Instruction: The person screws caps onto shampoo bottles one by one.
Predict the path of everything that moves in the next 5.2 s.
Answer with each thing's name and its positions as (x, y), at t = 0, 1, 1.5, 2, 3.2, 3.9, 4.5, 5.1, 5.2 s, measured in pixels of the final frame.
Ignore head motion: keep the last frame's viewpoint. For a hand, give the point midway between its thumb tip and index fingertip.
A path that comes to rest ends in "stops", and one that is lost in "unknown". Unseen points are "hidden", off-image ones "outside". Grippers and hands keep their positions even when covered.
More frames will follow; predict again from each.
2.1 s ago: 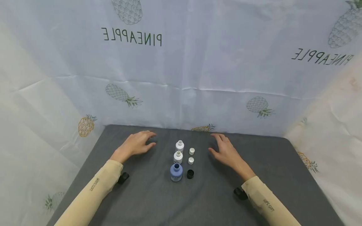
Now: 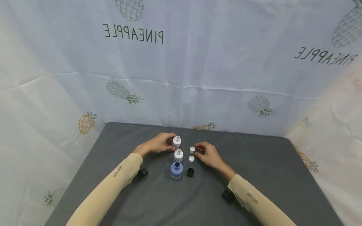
white bottle cap: (192, 149) (193, 149) (198, 142) (193, 137) (188, 136) stops
right hand: (195, 151) (193, 151) (197, 145) (193, 140) (187, 138) stops

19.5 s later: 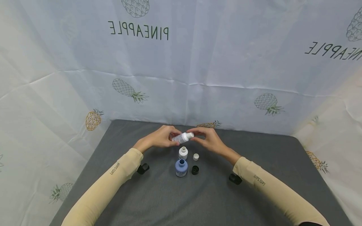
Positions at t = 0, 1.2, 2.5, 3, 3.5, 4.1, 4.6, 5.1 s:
left hand: (180, 141) (180, 140) (181, 141) (184, 143) (184, 143) (185, 143) (182, 143) (176, 148)
right hand: (189, 137) (188, 135) (196, 135) (200, 138) (202, 139) (203, 140) (202, 142) (200, 146)

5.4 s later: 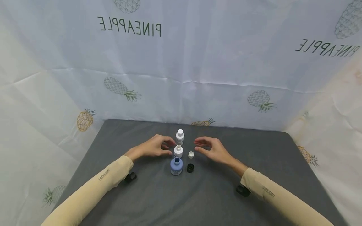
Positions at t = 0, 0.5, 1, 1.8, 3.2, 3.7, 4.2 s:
small white shampoo bottle: (178, 151) (178, 151) (178, 152) (174, 150) (173, 144) stops
white bottle cap: (191, 154) (191, 154) (191, 154) (191, 154) (193, 152) (194, 146) (191, 143)
right hand: (195, 146) (196, 150) (196, 152) (196, 153) (192, 155) (193, 149) (189, 146)

